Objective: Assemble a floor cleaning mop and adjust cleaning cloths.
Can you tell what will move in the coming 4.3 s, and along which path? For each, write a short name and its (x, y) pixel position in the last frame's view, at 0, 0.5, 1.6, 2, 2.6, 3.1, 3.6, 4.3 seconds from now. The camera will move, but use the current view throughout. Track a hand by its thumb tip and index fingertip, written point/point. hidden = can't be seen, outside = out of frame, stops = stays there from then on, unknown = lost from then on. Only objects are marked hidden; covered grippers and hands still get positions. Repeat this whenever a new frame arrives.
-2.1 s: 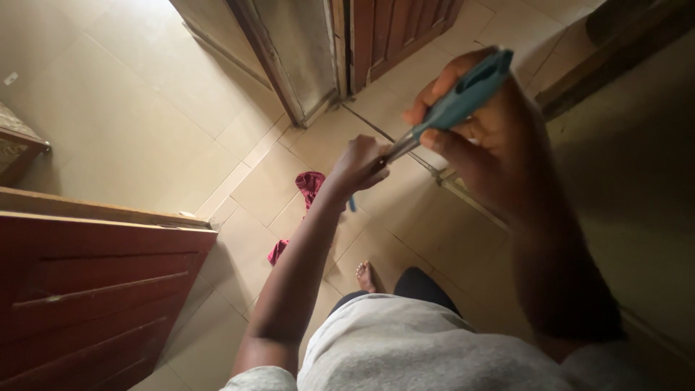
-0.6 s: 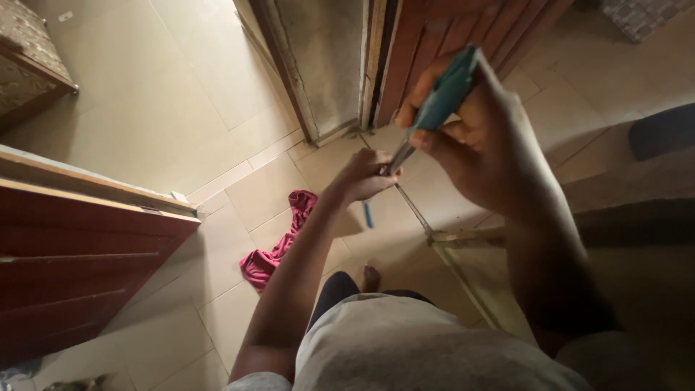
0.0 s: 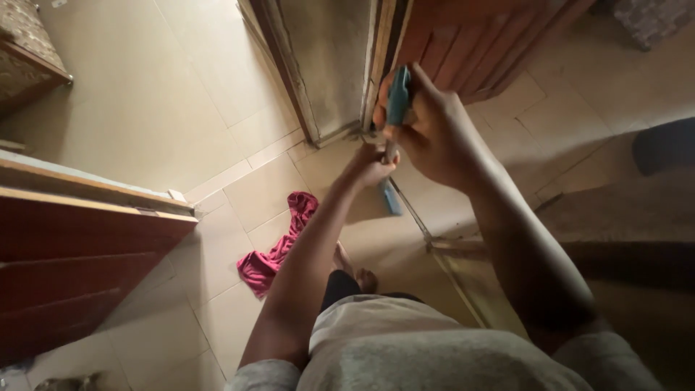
mop with teal grip and metal pole: (389, 153) (347, 120) (305, 97) (251, 100) (220, 104) (200, 89) (195, 194) (206, 276)
left hand: (394, 166)/(396, 162) (355, 137)/(355, 133) (325, 124)/(327, 118) (273, 124)/(274, 119) (260, 126)/(250, 115) (230, 116)/(223, 113) (212, 184)/(209, 181) (214, 258)/(212, 258)
right hand: (387, 127)/(386, 104) (361, 64)/(363, 21) (277, 41)/(264, 7) (231, 44)/(216, 3) outside outside (171, 53)/(150, 21) (251, 167)/(246, 155)

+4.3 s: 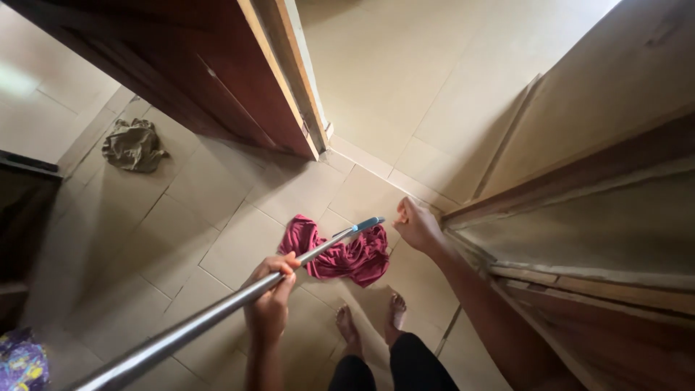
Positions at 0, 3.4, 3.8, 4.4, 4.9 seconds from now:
mop with teal grip and metal pole: (271, 279) (198, 287) (221, 256) (254, 243) (265, 248)
dark pink cloth: (339, 255) (382, 236) (385, 215) (369, 202) (375, 196)
left hand: (290, 272)/(290, 274) (27, 314)/(41, 292) (243, 252)/(236, 238) (287, 247)/(283, 238) (299, 252)/(295, 241)
right hand: (393, 222)/(401, 210) (379, 226)/(379, 223) (404, 204)/(398, 194) (398, 185)/(389, 179) (390, 177)/(379, 168)

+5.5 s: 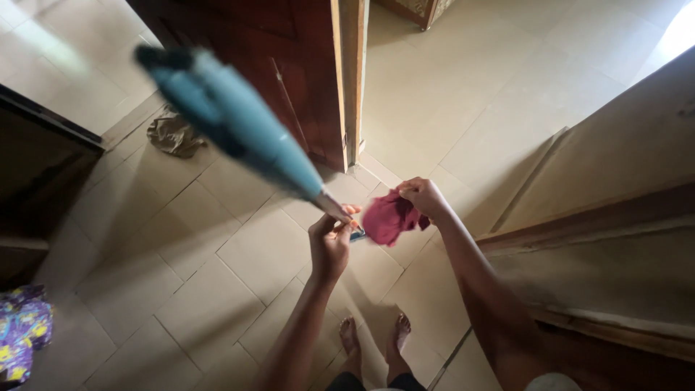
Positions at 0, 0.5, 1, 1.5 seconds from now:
mop with teal grip and metal pole: (335, 210) (346, 211) (394, 236) (453, 291)
dark pink cloth: (391, 216) (424, 242) (448, 291) (476, 336)
left hand: (352, 222)/(352, 212) (353, 226)/(358, 214) (397, 256)/(404, 250) (453, 314)/(457, 312)
right hand: (400, 191)/(396, 189) (435, 233)/(439, 241) (464, 276)/(469, 290) (492, 327)/(499, 342)

